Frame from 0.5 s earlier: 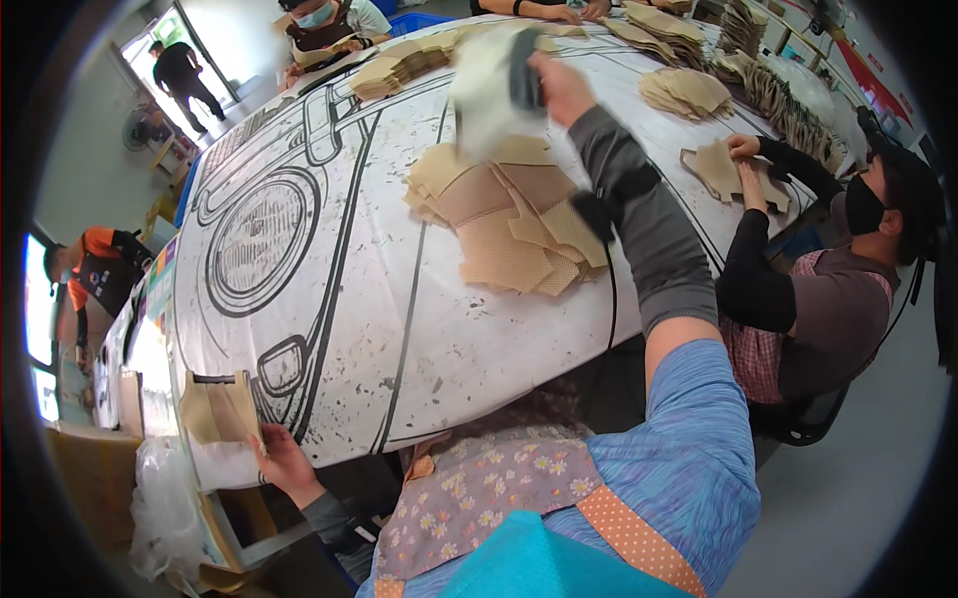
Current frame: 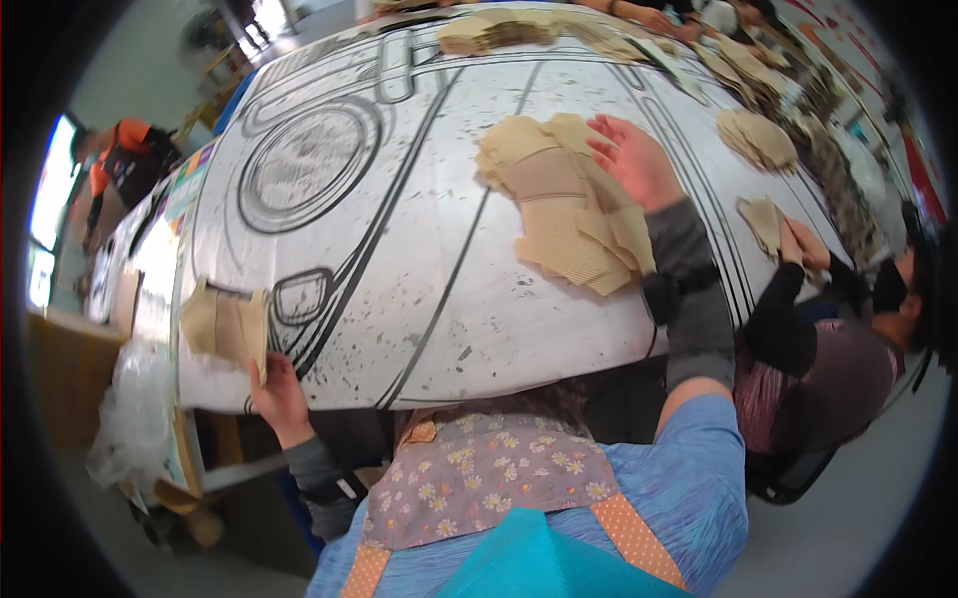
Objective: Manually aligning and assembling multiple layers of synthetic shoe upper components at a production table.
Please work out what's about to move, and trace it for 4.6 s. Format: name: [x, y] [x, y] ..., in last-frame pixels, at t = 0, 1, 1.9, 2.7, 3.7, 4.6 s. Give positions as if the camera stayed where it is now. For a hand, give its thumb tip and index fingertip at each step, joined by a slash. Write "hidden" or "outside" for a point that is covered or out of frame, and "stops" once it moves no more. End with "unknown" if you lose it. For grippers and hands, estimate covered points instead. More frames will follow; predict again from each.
beige mesh shoe upper stack with brown band and black strip: [228, 324] [385, 300] [440, 318] [458, 313] [406, 275] [401, 252]
left hand: [246, 363]/[252, 348] [365, 313]/[376, 298] [401, 281]/[398, 255] [428, 287]/[427, 259] [378, 279]/[384, 253] [395, 291]/[385, 257]
right hand: [613, 120]/[596, 118] [396, 291]/[394, 277] [432, 267]/[424, 250] [467, 216]/[449, 218] [446, 293]/[438, 280] [436, 297]/[429, 276]

